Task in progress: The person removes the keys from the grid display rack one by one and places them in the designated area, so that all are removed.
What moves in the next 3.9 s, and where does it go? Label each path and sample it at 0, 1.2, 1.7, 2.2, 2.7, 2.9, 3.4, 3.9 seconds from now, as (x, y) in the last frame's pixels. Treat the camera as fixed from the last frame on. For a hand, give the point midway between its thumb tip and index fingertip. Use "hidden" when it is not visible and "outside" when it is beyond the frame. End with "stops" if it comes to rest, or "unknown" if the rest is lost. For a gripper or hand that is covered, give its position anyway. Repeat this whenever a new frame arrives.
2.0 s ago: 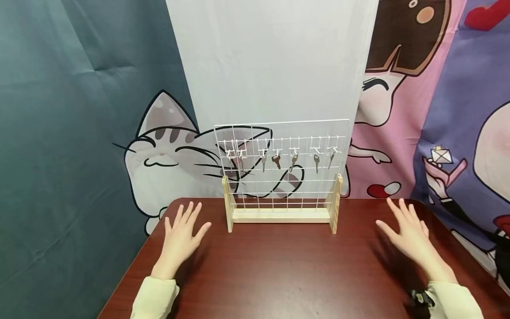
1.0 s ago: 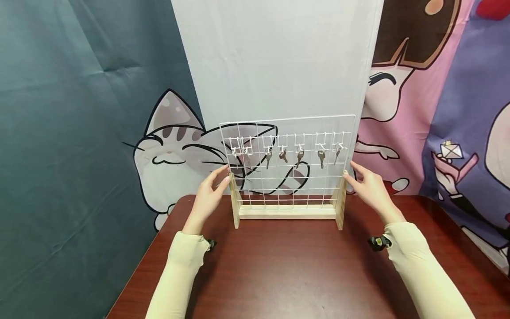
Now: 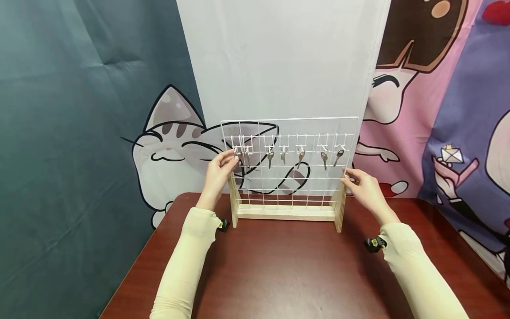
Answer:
silver key with ring: (238, 157) (237, 159) (231, 160) (232, 176) (253, 199) (266, 209) (295, 227) (313, 242)
left hand: (235, 154) (232, 152) (229, 151) (231, 166) (253, 193) (265, 203) (292, 222) (312, 240)

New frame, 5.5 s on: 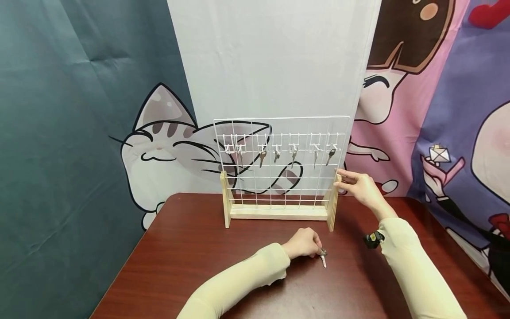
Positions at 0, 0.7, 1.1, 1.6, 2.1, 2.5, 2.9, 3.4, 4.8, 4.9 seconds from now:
left hand: (322, 257) (320, 255) (320, 253) (322, 254) (322, 255) (317, 254) (290, 243) (258, 221) (243, 158) (242, 157)

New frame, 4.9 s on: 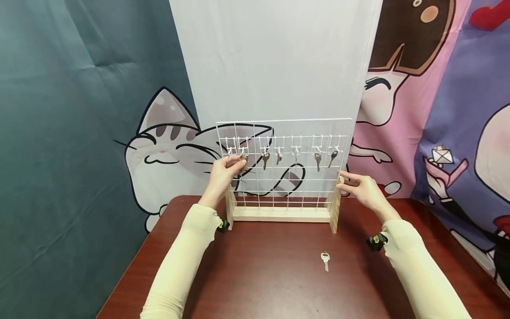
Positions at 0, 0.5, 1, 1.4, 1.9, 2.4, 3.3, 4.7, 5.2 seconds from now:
silver key with ring: (243, 161) (242, 162) (243, 165) (241, 167) (243, 168) (262, 196) (291, 232) (310, 254) (311, 255)
left hand: (245, 159) (244, 159) (245, 157) (243, 158) (245, 163) (265, 186) (291, 229) (309, 249) (309, 251)

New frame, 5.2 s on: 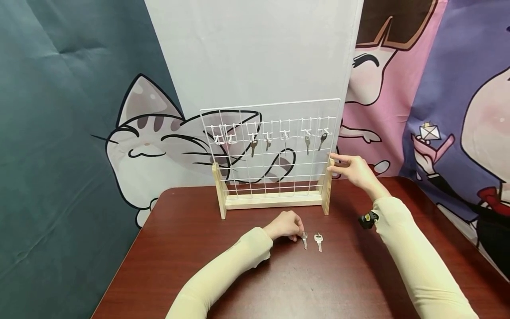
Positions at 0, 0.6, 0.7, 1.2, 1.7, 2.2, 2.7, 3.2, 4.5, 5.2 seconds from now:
left hand: (302, 236) (304, 238) (304, 238) (304, 238) (296, 234) (272, 215) (259, 179) (254, 152) (250, 146) (254, 145)

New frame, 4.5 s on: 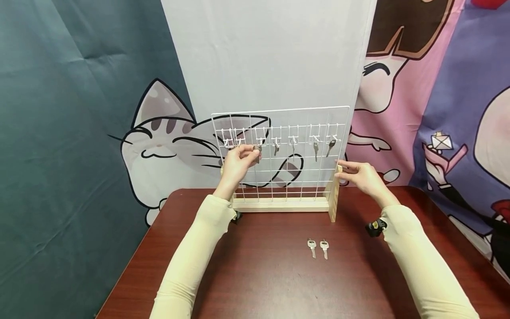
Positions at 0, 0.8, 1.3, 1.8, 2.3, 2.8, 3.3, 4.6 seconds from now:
silver key with ring: (259, 152) (262, 151) (265, 155) (269, 168) (276, 184) (288, 206) (291, 217) (299, 244)
left hand: (258, 150) (262, 149) (264, 153) (267, 167) (276, 182) (288, 206) (293, 216) (300, 241)

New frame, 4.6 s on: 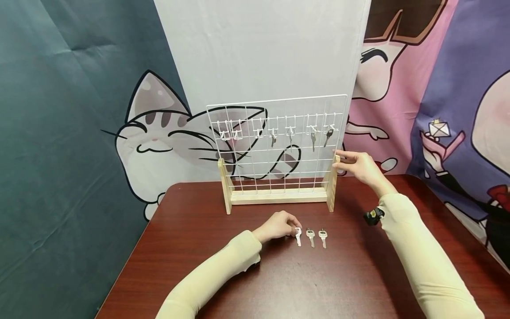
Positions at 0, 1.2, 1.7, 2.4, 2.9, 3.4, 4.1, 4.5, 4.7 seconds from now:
small dark metal key: (273, 140) (273, 140) (273, 140) (273, 140) (273, 140) (273, 141) (281, 143) (281, 144) (281, 148)
left hand: (299, 233) (298, 233) (299, 234) (286, 206) (273, 160) (274, 141) (279, 139) (280, 140) (280, 143)

